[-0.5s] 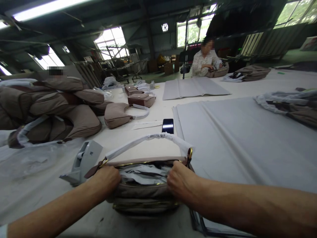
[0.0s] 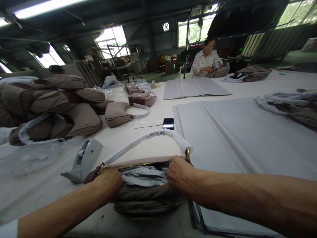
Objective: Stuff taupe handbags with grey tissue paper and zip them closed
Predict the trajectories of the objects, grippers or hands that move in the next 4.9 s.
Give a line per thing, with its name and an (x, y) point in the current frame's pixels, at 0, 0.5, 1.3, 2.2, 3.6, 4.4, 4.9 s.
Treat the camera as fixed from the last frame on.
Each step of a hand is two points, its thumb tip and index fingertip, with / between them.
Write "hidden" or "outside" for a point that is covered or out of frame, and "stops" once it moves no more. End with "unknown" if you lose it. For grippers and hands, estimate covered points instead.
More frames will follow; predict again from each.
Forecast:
taupe handbag with wrapped handle: (146, 188) (147, 184) (146, 177) (142, 181) (148, 187) (136, 178) (143, 167)
left hand: (110, 185)/(111, 191) (127, 182)/(131, 183) (166, 162)/(164, 172) (183, 165)/(174, 173) (133, 169)/(133, 172) (106, 151)/(109, 152) (81, 146)/(79, 148)

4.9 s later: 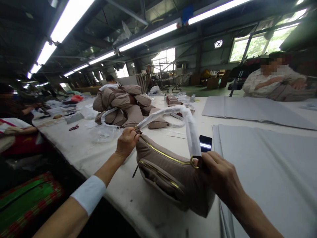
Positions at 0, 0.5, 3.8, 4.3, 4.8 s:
taupe handbag with wrapped handle: (171, 175) hidden (173, 118) stops
left hand: (139, 137)/(137, 137) (128, 172)/(131, 163) unknown

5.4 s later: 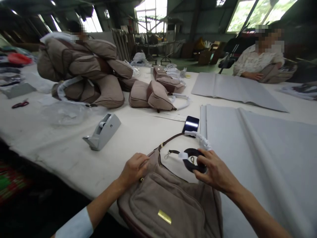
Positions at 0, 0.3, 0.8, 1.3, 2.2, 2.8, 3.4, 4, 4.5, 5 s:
taupe handbag with gold plate: (168, 202) (170, 199) (166, 201) (152, 182) (133, 157) stops
coiled dark strap: (194, 160) (190, 157) (181, 159) (155, 156) stops
grey tissue paper sheet: (263, 165) (263, 165) (263, 165) (263, 165) (263, 165) (263, 165) (233, 184) (260, 204) (282, 205) (284, 198)
left hand: (149, 164)/(151, 160) (161, 181)/(163, 180) (143, 190)/(154, 189) unknown
right hand: (196, 172)/(196, 170) (192, 166)/(193, 164) (184, 168)/(181, 164) (206, 167)/(208, 155) (239, 198)/(236, 196) (238, 199)/(232, 194) outside outside (271, 222)/(267, 200) (225, 189)/(227, 174)

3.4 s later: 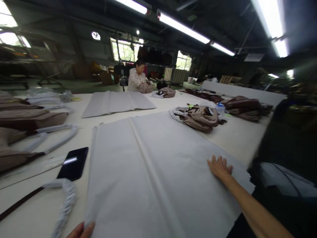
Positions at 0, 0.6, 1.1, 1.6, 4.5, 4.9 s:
grey tissue paper sheet: (158, 175) (171, 175) (175, 166) (173, 161) outside outside
grey tissue paper sheet: hidden hidden hidden hidden (156, 169) (148, 172)
right hand: (204, 162)/(207, 156) (182, 182)/(176, 171) (152, 207)/(148, 188) (115, 219)/(116, 196) (136, 177)/(135, 168) (120, 190)/(120, 192)

